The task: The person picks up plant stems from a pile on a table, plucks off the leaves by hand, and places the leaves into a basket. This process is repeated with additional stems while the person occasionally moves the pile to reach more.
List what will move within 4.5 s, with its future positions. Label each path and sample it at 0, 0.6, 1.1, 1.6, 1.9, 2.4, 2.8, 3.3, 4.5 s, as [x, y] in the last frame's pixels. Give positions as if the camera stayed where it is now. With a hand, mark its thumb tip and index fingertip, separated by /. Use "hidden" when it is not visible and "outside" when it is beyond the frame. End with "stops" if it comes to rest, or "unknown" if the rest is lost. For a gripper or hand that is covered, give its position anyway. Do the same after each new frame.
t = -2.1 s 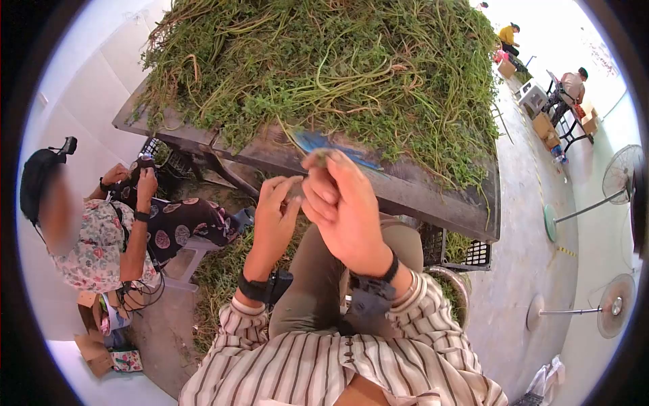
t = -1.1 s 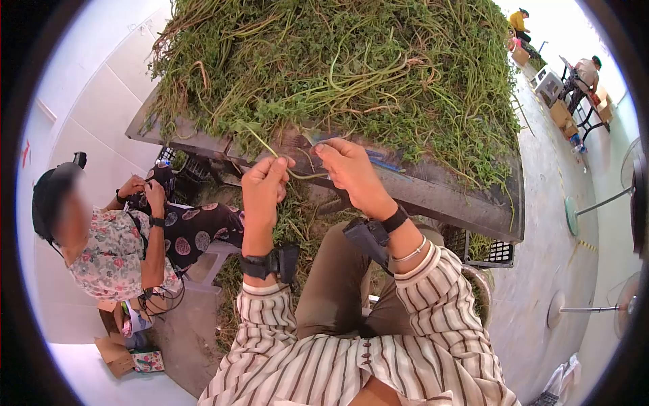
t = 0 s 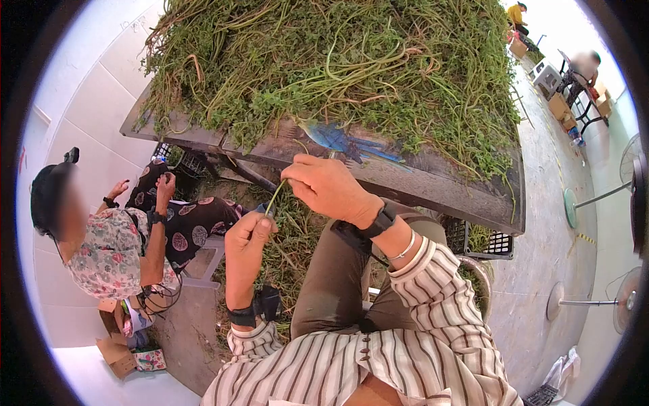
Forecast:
bunch of green plant stems: [274, 198] [240, 184] [314, 63] [331, 57] [332, 61] [335, 164] [330, 172] [335, 171] [318, 156]
left hand: [269, 219]/[271, 234] [244, 194]/[257, 203] [314, 64]/[317, 66] [328, 56]/[332, 60] [312, 72]/[317, 72] [308, 193]/[309, 193] [303, 192]/[314, 195] [303, 193]/[311, 199] [299, 169]/[307, 174]
right hand: [296, 181]/[290, 177] [358, 112]/[358, 93] [359, 124]/[349, 118] [360, 124]/[349, 119] [362, 118]/[352, 118] [360, 117]/[354, 122] [336, 136]/[328, 142] [353, 123]/[345, 132] [320, 151]/[317, 160]

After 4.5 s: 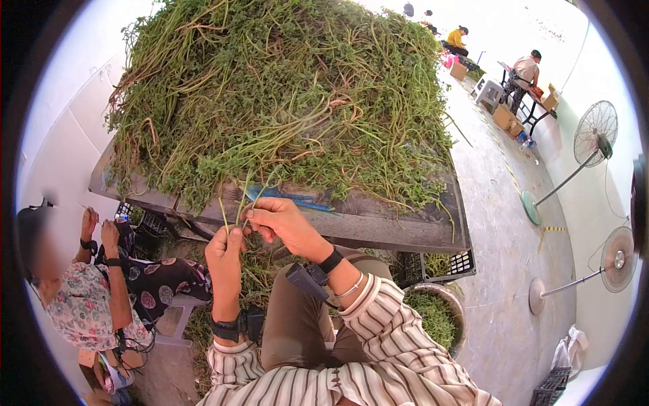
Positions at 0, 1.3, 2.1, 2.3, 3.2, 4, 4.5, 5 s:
bunch of green plant stems: [237, 218] [227, 237] [222, 245] [204, 248] [190, 248] [175, 154] [155, 119] [186, 160]
left hand: [236, 228]/[245, 232] [230, 247]/[232, 239] [222, 255]/[225, 250] [207, 252]/[212, 248] [189, 252]/[200, 257] [178, 144]/[179, 151] [164, 111]/[161, 113] [188, 166]/[189, 153]
right hand: [251, 211]/[250, 219] [250, 206]/[244, 190] [266, 198]/[264, 194] [273, 188]/[269, 183] [287, 180]/[280, 182] [290, 172]/[289, 185] [284, 175]/[281, 186] [272, 180]/[268, 191]

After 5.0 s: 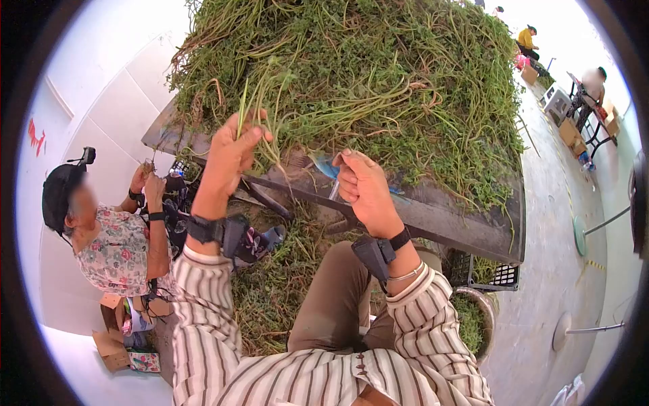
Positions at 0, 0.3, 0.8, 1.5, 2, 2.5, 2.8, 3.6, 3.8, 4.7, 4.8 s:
bunch of green plant stems: [258, 120] [268, 152] [273, 178] [276, 185] [271, 189] [276, 191] [276, 196] [273, 205] stops
handful of plucked leaves: hidden hidden hidden [307, 194] [301, 198] hidden hidden hidden hidden [321, 188] [320, 189]
left hand: [259, 126]/[260, 114] [268, 166]/[273, 155] [276, 189]/[281, 182] [287, 191]/[285, 191] [282, 196]/[277, 197] [295, 207]/[281, 201] [296, 212]/[284, 201] [286, 222]/[283, 212] [288, 223]/[286, 214] [282, 219]/[286, 222] [281, 218]/[287, 221]
right hand: [347, 152]/[341, 163] [323, 169]/[321, 181] [295, 193]/[294, 198] [297, 201]/[302, 205] [298, 205]/[297, 198] [301, 208]/[301, 203] [301, 207]/[302, 204] [327, 174]/[320, 172] [320, 179]/[312, 167] [323, 190]/[328, 189] [325, 189]/[330, 187]

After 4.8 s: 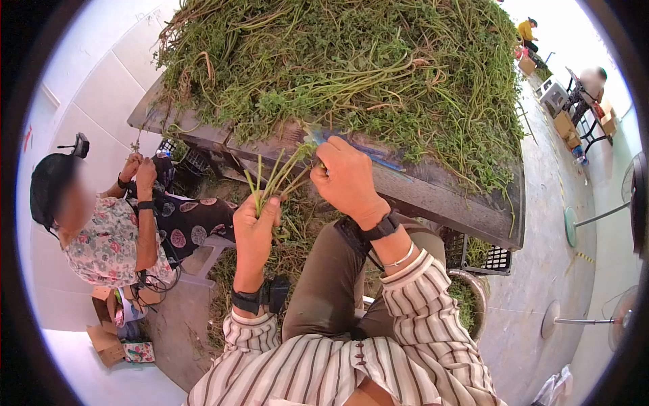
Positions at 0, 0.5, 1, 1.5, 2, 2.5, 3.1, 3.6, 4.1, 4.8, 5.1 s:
bunch of green plant stems: [272, 184] [259, 191] [274, 188] [277, 186] [274, 191] [268, 195] [259, 194] [275, 192] [258, 198] [257, 194] [233, 183]
handful of plucked leaves: [319, 163] [371, 140] hidden hidden hidden hidden [306, 187] [321, 168] [341, 155] [338, 166] [337, 170]
left hand: [276, 196]/[283, 198] [262, 202]/[269, 206] [277, 200]/[282, 206] [277, 200]/[283, 202] [273, 205]/[277, 207] [268, 209]/[267, 212] [259, 209]/[262, 205] [274, 207]/[284, 205] [259, 210]/[270, 209] [258, 207]/[269, 208] [238, 193]/[246, 188]
right hand: [325, 164]/[330, 162] [367, 125]/[360, 124] [334, 140]/[327, 144] [314, 170]/[308, 161] [307, 179]/[299, 167] [304, 187]/[304, 179] [303, 188]/[301, 182] [309, 173]/[309, 171] [341, 139]/[335, 141] [341, 141]/[337, 144] [332, 149]/[324, 150]

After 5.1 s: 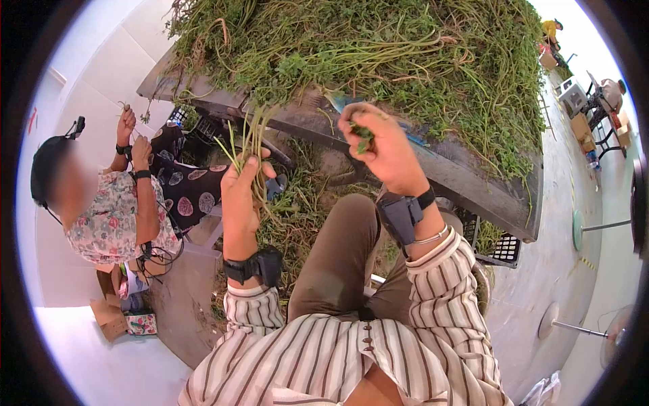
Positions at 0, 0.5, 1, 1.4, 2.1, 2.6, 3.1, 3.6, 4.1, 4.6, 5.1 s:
bunch of green plant stems: [248, 147] [265, 138] [270, 142] [282, 137] [277, 136] [273, 139] [283, 148] [264, 141] [278, 138] stops
handful of plucked leaves: [362, 138] [339, 150] [318, 162] hidden hidden hidden hidden hidden hidden hidden hidden
left hand: [253, 157]/[262, 152] [267, 144]/[274, 137] [262, 146]/[274, 140] [277, 151]/[289, 158] [257, 144]/[271, 152] [253, 141]/[269, 149] [287, 155]/[289, 163] [273, 141]/[275, 145] [287, 144]/[290, 145] [286, 148]/[284, 148] [281, 146]/[286, 146]
right hand: [358, 116]/[349, 115] [283, 183]/[286, 191] [296, 167]/[300, 174] [307, 151]/[308, 160] [304, 151]/[305, 164] [292, 175]/[301, 182] [292, 191]/[297, 186] [293, 184]/[302, 180] [298, 170]/[308, 176] [304, 162]/[306, 170] [305, 165]/[303, 172]

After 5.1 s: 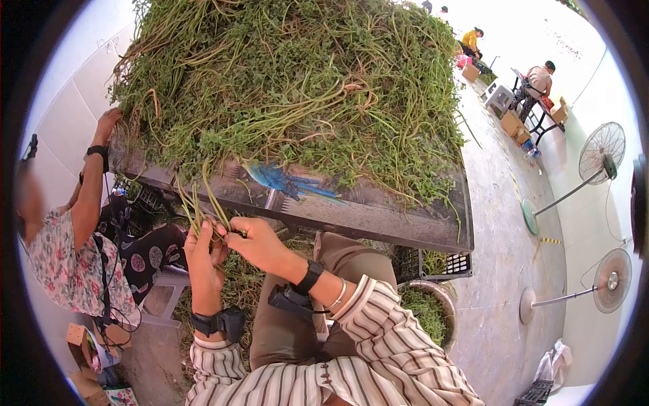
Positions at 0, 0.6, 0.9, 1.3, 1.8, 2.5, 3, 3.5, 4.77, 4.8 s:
bunch of green plant stems: [203, 213] [208, 221] [202, 220] [206, 221] [197, 221] [203, 218] [180, 223] [167, 236] [230, 230] [230, 229]
left hand: [205, 221]/[211, 220] [209, 225]/[216, 228] [214, 226]/[217, 229] [215, 232]/[221, 219] [205, 222]/[215, 227] [210, 222]/[217, 238] [191, 231]/[201, 229] [178, 242]/[186, 243] [236, 255]/[232, 243] [237, 256]/[232, 243]
right hand: [227, 236]/[227, 241] [232, 247]/[236, 243] [234, 241]/[243, 237] [230, 249]/[237, 245] [225, 240]/[233, 248] [229, 248]/[228, 254] [235, 229]/[235, 237] [230, 229]/[230, 237] [220, 239]/[224, 245] [220, 238]/[227, 246]

